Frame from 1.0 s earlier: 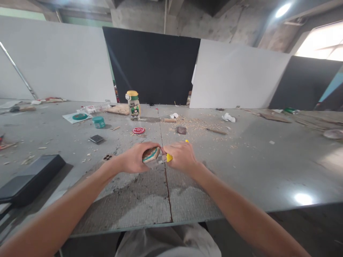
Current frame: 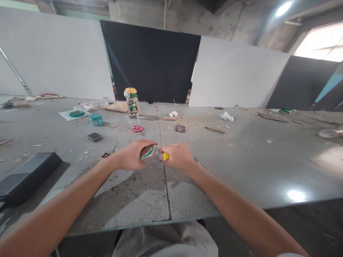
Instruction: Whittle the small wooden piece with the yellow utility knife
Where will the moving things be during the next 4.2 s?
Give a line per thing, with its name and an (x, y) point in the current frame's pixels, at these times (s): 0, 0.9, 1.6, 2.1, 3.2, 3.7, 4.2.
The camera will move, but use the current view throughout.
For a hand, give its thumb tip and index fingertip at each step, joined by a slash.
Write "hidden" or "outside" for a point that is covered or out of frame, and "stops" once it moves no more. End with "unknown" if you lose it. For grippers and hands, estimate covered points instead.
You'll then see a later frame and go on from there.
round painted wooden piece: (148, 153) (150, 146) (151, 144) (150, 142) (148, 142) (145, 141) (147, 140)
yellow utility knife: (165, 156) (166, 148) (171, 148) (170, 140) (162, 152) (167, 143) (161, 149)
left hand: (146, 163)/(158, 147) (158, 161)/(156, 137) (157, 144)/(160, 140) (156, 148)/(161, 136) (154, 151)/(156, 140) (148, 152)/(155, 137) (151, 152)/(156, 137)
right hand: (164, 156)/(164, 158) (155, 148)/(160, 154) (161, 141)/(163, 147) (168, 137)/(165, 139) (157, 154)/(155, 147) (167, 143)/(166, 137) (156, 149)/(156, 148)

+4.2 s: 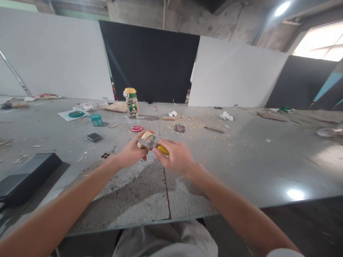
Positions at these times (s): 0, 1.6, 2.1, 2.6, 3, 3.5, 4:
yellow utility knife: (161, 148) (161, 150) (183, 135) (164, 151) (181, 136) (165, 151) (183, 131)
right hand: (155, 149)/(156, 148) (156, 152)/(158, 151) (176, 135)/(178, 138) (157, 153)/(160, 153) (176, 136)/(178, 139) (158, 153)/(162, 152) (178, 130)/(179, 132)

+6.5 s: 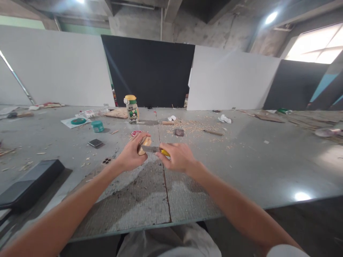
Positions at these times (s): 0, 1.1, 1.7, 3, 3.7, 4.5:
round painted wooden piece: (145, 145) (147, 152) (149, 150) (149, 155) (150, 147) (148, 144)
yellow utility knife: (163, 151) (167, 148) (161, 156) (170, 144) (161, 155) (171, 141)
left hand: (143, 153)/(150, 137) (148, 149)/(157, 141) (159, 156)/(160, 146) (148, 158)/(159, 149) (152, 154)/(152, 158) (154, 148)/(154, 147)
right hand: (157, 154)/(161, 153) (158, 149)/(165, 154) (158, 157)/(159, 163) (163, 145)/(164, 144) (156, 157)/(157, 157) (166, 143)/(166, 143)

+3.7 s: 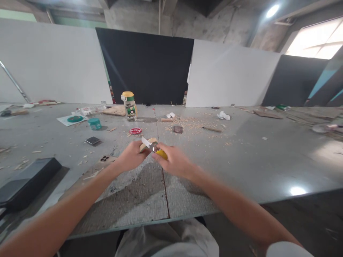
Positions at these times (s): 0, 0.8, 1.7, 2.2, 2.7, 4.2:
round painted wooden piece: (148, 144) (146, 142) (143, 140) (146, 144) (144, 142) (141, 142)
yellow utility knife: (159, 152) (169, 138) (180, 134) (159, 151) (165, 145) (162, 145)
left hand: (150, 152)/(150, 155) (152, 145)/(152, 144) (149, 144)/(148, 144) (145, 149)/(149, 145) (147, 146)/(148, 146) (139, 144)/(149, 133)
right hand: (153, 155)/(155, 155) (165, 141)/(165, 140) (175, 135)/(176, 137) (157, 153)/(155, 154) (167, 145)/(166, 144) (159, 147)/(160, 149)

